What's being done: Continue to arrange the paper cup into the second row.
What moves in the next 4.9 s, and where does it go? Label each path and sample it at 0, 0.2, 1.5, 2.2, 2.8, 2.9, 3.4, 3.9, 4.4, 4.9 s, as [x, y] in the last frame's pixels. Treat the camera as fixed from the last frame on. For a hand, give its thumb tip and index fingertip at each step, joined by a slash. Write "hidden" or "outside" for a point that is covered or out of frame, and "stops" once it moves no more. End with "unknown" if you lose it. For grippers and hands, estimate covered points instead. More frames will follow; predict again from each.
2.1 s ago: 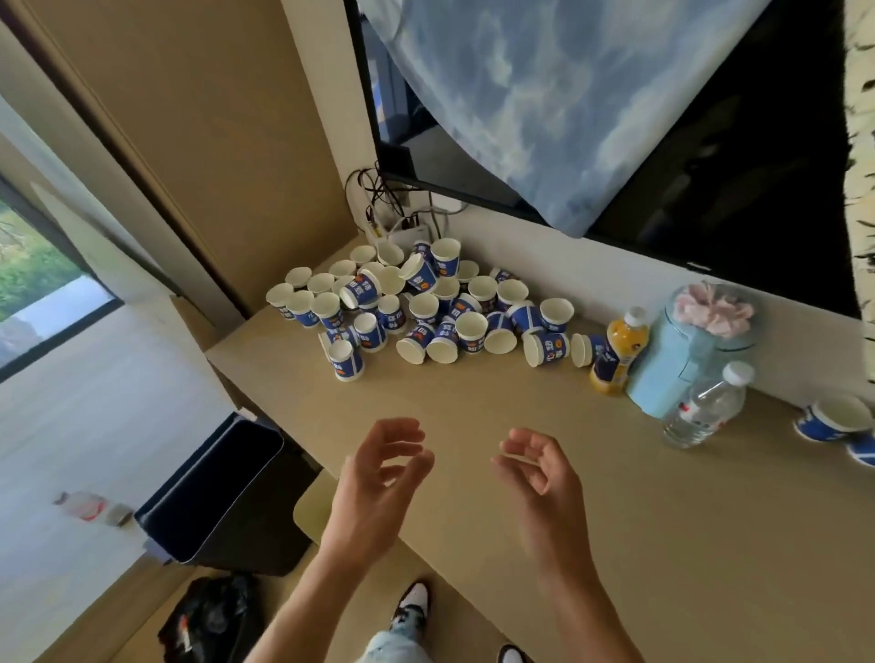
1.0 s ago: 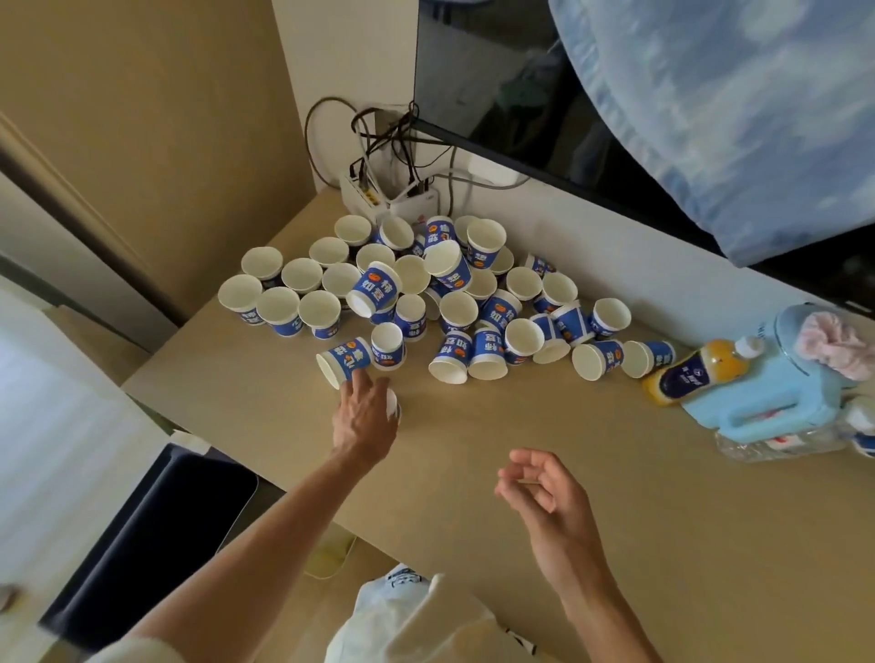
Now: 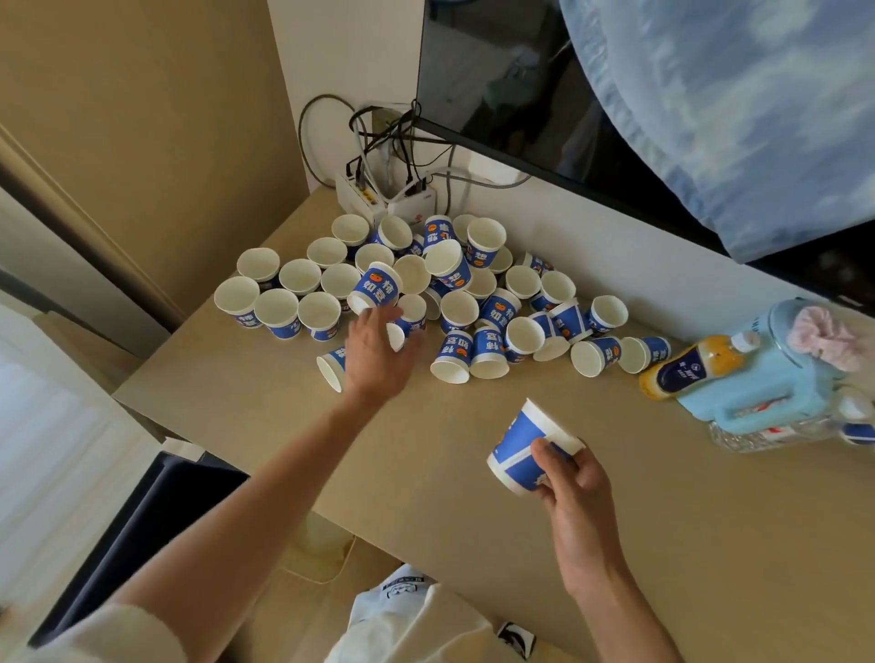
blue and white paper cup: [532, 447] [539, 456] outside outside outside outside outside outside outside outside
blue and white paper cup: [375, 288] [381, 283] [774, 575] outside outside outside outside outside outside outside
left hand: [416, 337]/[396, 322] [399, 296]/[367, 267] [834, 650]/[769, 544] outside outside outside outside outside outside outside
right hand: [535, 449]/[531, 434] [537, 463]/[535, 444] outside outside outside outside outside outside outside outside

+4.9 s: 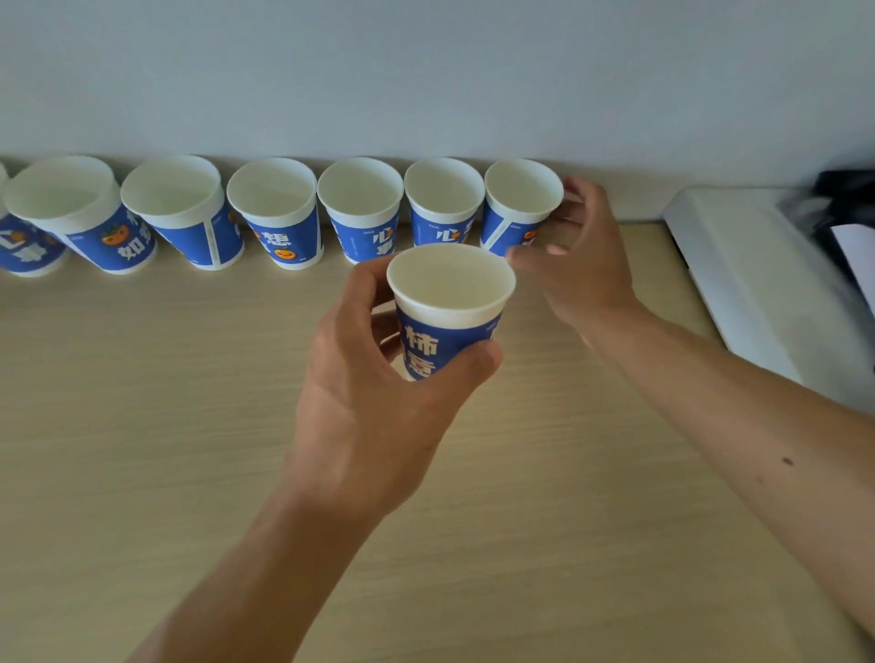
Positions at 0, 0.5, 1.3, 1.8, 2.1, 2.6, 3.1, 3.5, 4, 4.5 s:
blue and white paper cup: [448, 309] [533, 286] [600, 207] [596, 204] [596, 198] [596, 198] [596, 198] hidden hidden hidden
left hand: [496, 355]/[444, 267] [557, 336]/[524, 255] [579, 333]/[546, 299] [554, 350]/[528, 318] [542, 427]/[492, 367] unknown
right hand: [511, 249]/[556, 187] [514, 371]/[527, 272] [558, 248]/[605, 206] [573, 260]/[626, 205] [579, 349]/[632, 295] unknown

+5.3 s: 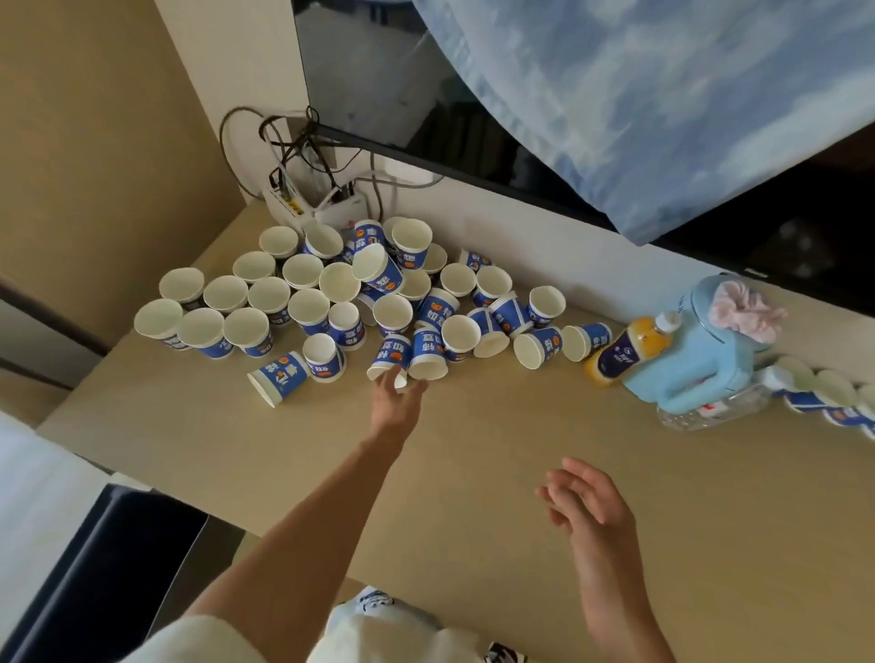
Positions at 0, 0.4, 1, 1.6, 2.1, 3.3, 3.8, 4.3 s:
blue and white paper cup: [390, 360] [385, 385] [489, 482] [481, 500] [486, 523] outside outside outside
blue and white paper cup: [278, 379] [278, 379] [278, 379] [277, 380] [305, 409] outside outside outside
left hand: [425, 380]/[400, 365] [411, 417]/[399, 395] [476, 527]/[491, 505] [312, 389]/[293, 364] [306, 427]/[282, 389] outside outside outside
right hand: [550, 486]/[558, 462] [515, 493]/[527, 469] [470, 513]/[494, 453] [460, 519]/[485, 474] [465, 541]/[491, 495] outside outside outside

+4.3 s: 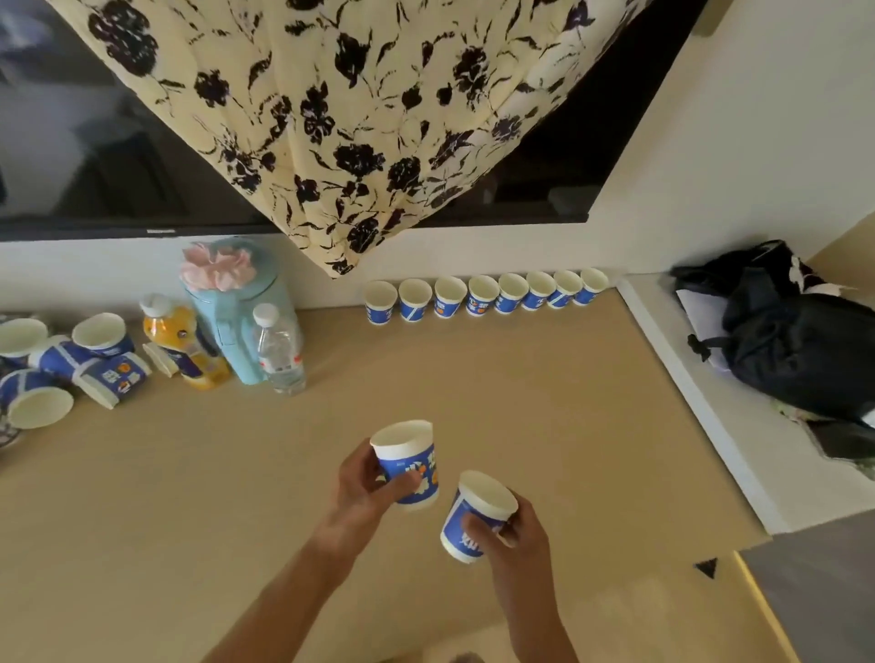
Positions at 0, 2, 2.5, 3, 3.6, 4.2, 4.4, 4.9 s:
blue and white paper cup: [476, 517] [384, 329] stops
blue and white paper cup: [407, 465] hidden [428, 379] [428, 327] [423, 324] stops

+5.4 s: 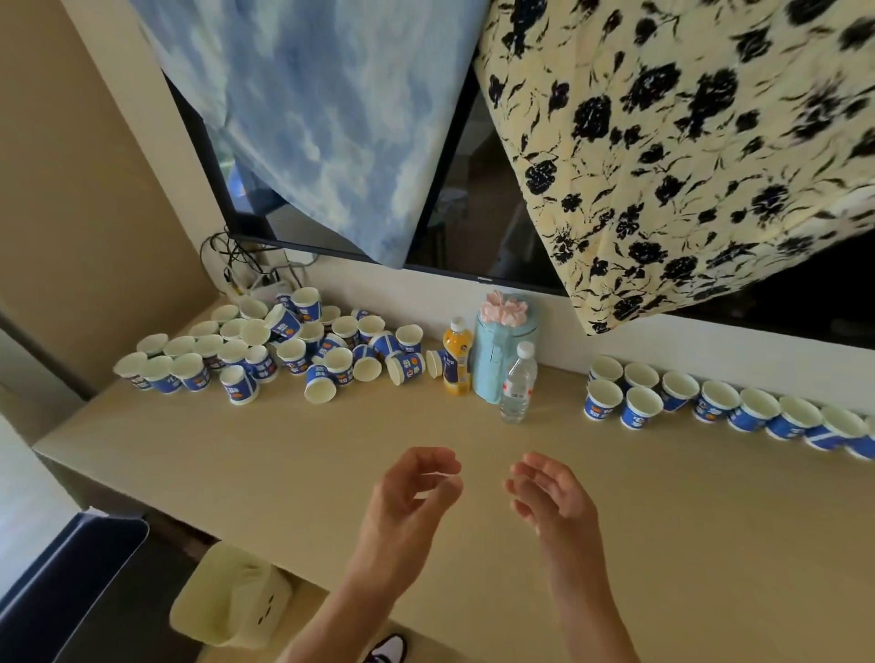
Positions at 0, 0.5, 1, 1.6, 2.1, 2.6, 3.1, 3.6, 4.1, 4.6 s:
blue and white paper cup: [405, 366] [405, 366] [403, 365] [385, 388] [411, 417] [431, 446] [416, 443] [480, 495] [667, 642] [730, 569]
blue and white paper cup: [435, 362] [435, 362] [435, 362] [435, 362] [435, 362] [443, 359] [386, 381] [423, 427] [572, 536] [643, 495]
left hand: [455, 482]/[459, 467] [396, 396]/[397, 397] [410, 382]/[403, 377] [374, 384]/[382, 378] [399, 361]/[406, 360] [416, 377]/[432, 362] [382, 405]/[380, 375] [427, 452]/[419, 400] [590, 585]/[566, 497] [669, 523]/[642, 470]
right hand: [507, 475]/[520, 457] [434, 428]/[440, 416] [416, 439]/[420, 428] [374, 418]/[400, 403] [395, 423]/[413, 409] [412, 454]/[438, 444] [392, 449]/[431, 439] [452, 497]/[492, 480] [626, 646]/[688, 623] [693, 580]/[733, 565]

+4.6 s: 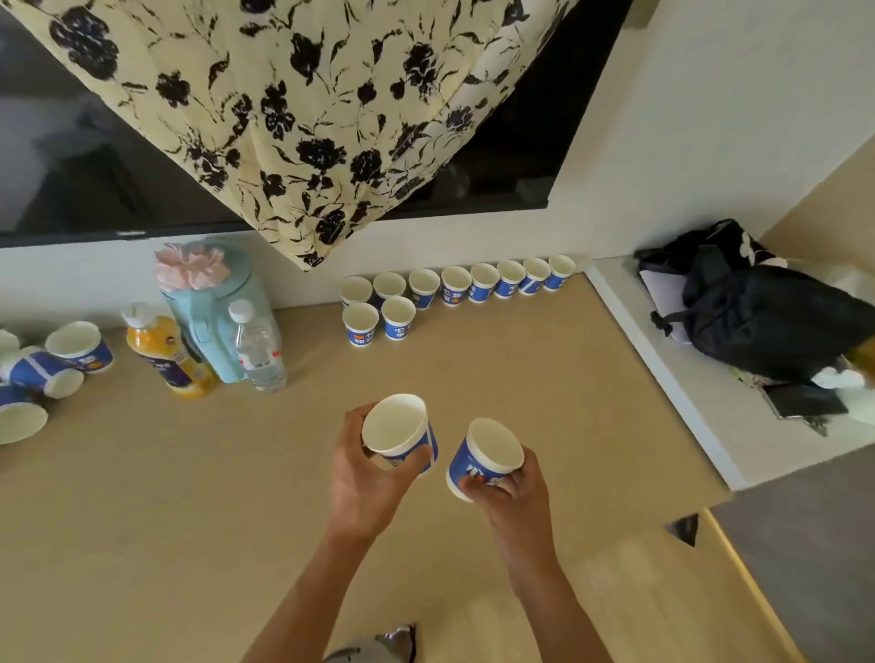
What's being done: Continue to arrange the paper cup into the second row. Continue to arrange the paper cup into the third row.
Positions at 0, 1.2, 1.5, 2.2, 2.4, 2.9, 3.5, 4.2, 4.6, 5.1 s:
blue and white paper cup: [484, 459] [441, 314] [438, 310] stops
blue and white paper cup: [401, 433] [431, 314] [430, 310] [435, 307] [439, 302] [475, 313] [474, 305] [466, 305] stops
left hand: [427, 452]/[395, 406] [451, 331]/[422, 308] [448, 329]/[422, 303] [454, 327]/[423, 301] [462, 321]/[423, 303] [483, 340]/[462, 309] [473, 344]/[454, 329] [468, 348]/[452, 336] [477, 348]/[457, 345] [437, 388]/[413, 388]
right hand: [461, 487]/[488, 446] [432, 336]/[445, 315] [430, 332]/[443, 313] [428, 331]/[440, 309] [450, 328]/[462, 306] [477, 341]/[469, 309] [465, 327]/[475, 306] [458, 326]/[468, 304] [468, 357]/[481, 337] [410, 388]/[412, 360]

